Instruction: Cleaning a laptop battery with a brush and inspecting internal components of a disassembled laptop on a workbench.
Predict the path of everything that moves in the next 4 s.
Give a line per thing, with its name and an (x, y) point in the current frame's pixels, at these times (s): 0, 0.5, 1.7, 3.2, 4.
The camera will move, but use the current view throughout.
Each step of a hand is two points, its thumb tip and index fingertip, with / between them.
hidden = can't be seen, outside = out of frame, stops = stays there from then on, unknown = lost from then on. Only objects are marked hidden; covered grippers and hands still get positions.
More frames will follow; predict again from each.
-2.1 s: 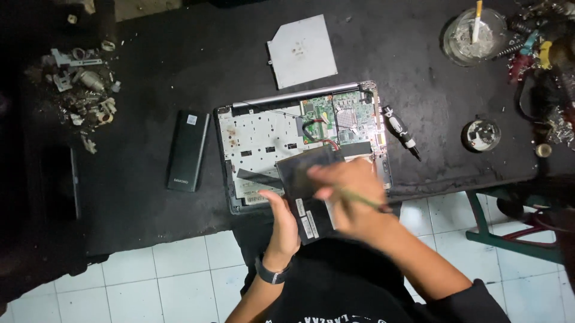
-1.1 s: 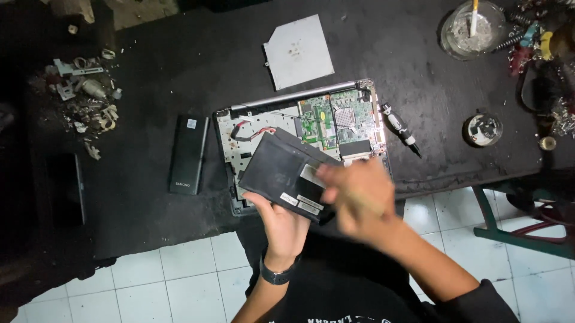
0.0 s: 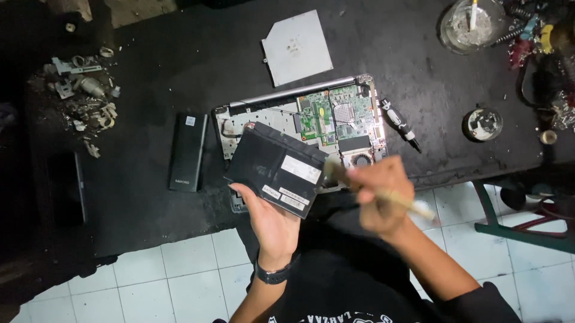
black laptop battery with white labels: (277, 169) (274, 167) (312, 179) (286, 188) (273, 180)
wooden-handled paintbrush: (377, 190) (351, 243) (354, 213) (375, 176) (378, 201)
left hand: (230, 185)/(267, 150) (231, 187)/(269, 151) (307, 207)/(314, 203) (274, 194)/(270, 181) (253, 171)/(259, 162)
right hand: (359, 200)/(346, 177) (329, 246)/(317, 231) (332, 213)/(321, 205) (370, 177)/(347, 173) (369, 208)/(352, 202)

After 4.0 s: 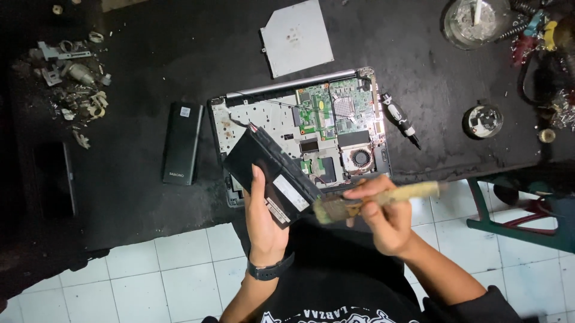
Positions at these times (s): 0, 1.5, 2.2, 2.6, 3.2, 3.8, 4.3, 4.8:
black laptop battery with white labels: (272, 175) (280, 184) (276, 182) (306, 220) (308, 219) (303, 198) (308, 184) (261, 190)
wooden-handled paintbrush: (379, 198) (401, 245) (383, 243) (400, 210) (404, 225) (389, 208) (366, 198) (445, 112)
left hand: (252, 165)/(258, 155) (260, 175)/(283, 171) (257, 176)/(277, 167) (297, 212)/(298, 192) (301, 214)/(304, 196) (318, 204)/(320, 191) (304, 201)/(307, 188) (265, 195)/(248, 167)
right hand: (370, 205)/(353, 199) (385, 256)/(377, 227) (366, 251)/(360, 231) (388, 222)/(382, 199) (386, 229)/(380, 205) (361, 208)/(357, 185) (347, 206)/(330, 190) (431, 118)/(447, 135)

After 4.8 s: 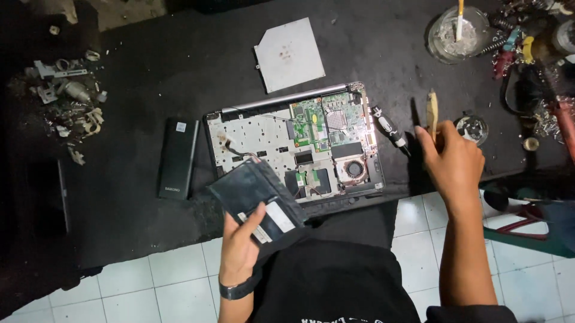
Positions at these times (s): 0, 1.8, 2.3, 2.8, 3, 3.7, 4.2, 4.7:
black laptop battery with white labels: (257, 203) (333, 48) (357, 15) (353, 35) (354, 41) stops
wooden-handled paintbrush: (433, 124) (420, 121) stops
thin black antenna wire: (274, 118) (274, 118) (274, 118) (274, 118) (274, 118) (285, 123) (291, 124) (285, 130)
right hand: (420, 130)/(436, 146) (369, 54)/(366, 48) (390, 14)/(394, 17) (381, 42)/(390, 34) (386, 48)/(397, 33) (336, 130)/(339, 125) (343, 123)/(346, 119) (337, 112)/(346, 108)

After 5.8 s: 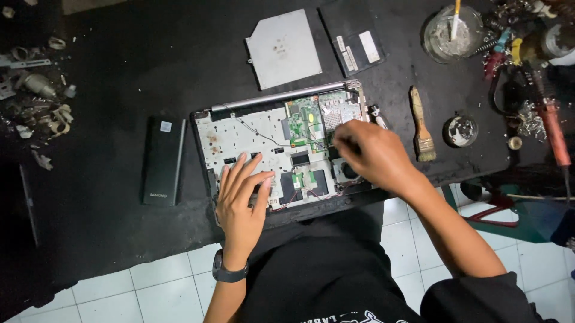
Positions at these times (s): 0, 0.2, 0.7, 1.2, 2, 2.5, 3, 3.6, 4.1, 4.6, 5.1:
black and white screwdriver: (378, 118) (378, 118) (378, 118) (382, 119) (386, 121) (402, 107) (391, 118) (388, 118) (373, 123) stops
thin black antenna wire: (275, 142) (275, 144) (275, 143) (265, 137) (295, 46) stops
right hand: (339, 147)/(338, 138) (332, 152)/(335, 147) (334, 152)/(337, 150) (332, 128)/(341, 125) (377, 134)/(397, 127) (388, 122)/(428, 83) (372, 130)/(407, 114) (370, 130)/(405, 115) (355, 136)/(382, 120) (360, 138)/(379, 122) (356, 136)/(374, 121)

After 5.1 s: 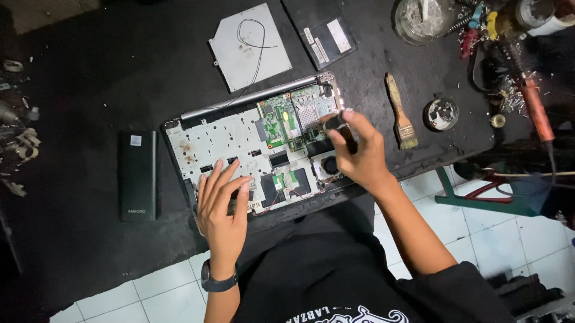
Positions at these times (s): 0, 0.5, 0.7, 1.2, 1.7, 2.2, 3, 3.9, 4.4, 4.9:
black and white screwdriver: (334, 123) (342, 121) (347, 114) (348, 117) (347, 119) (342, 123) (342, 124) (394, 127) (385, 145) (402, 138)
left hand: (247, 189)/(252, 181) (247, 187)/(252, 180) (241, 190)/(247, 180) (245, 187)/(252, 173) (322, 157)/(320, 123) (321, 156)/(318, 122) (323, 158)/(319, 124) (322, 144)/(325, 139) (238, 62)/(239, 60) (244, 65)/(245, 57)
right hand: (330, 132)/(343, 117) (329, 132)/(358, 112) (331, 128)/(363, 104) (332, 129)/(364, 103) (331, 130)/(361, 105) (330, 131)/(357, 109) (330, 133)/(359, 114) (367, 143)/(441, 123) (362, 162)/(421, 140) (370, 146)/(437, 128)

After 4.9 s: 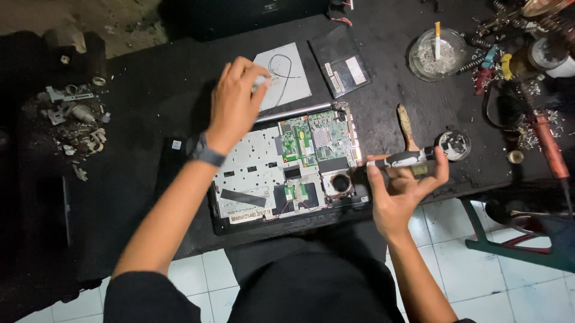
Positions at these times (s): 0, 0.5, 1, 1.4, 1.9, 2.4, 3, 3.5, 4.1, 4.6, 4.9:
black and white screwdriver: (401, 160) (330, 99) (328, 104) (327, 106) (325, 105) (321, 112) (320, 110) (320, 109) (322, 112) (323, 109) (324, 108)
left hand: (268, 89)/(269, 82) (317, 174)/(311, 146) (316, 171)/(311, 146) (316, 169)/(313, 144) (316, 169)/(314, 142) (316, 168)/(311, 144) (316, 168)/(312, 143) (316, 168)/(314, 139) stops
right hand: (373, 165)/(432, 151) (320, 112)/(345, 81) (318, 118)/(339, 88) (316, 117)/(338, 89) (315, 117)/(336, 89) (312, 123)/(329, 98) (311, 122)/(327, 98) (315, 120)/(325, 99) (311, 120)/(327, 96) (314, 119)/(330, 94) (315, 119)/(332, 94)

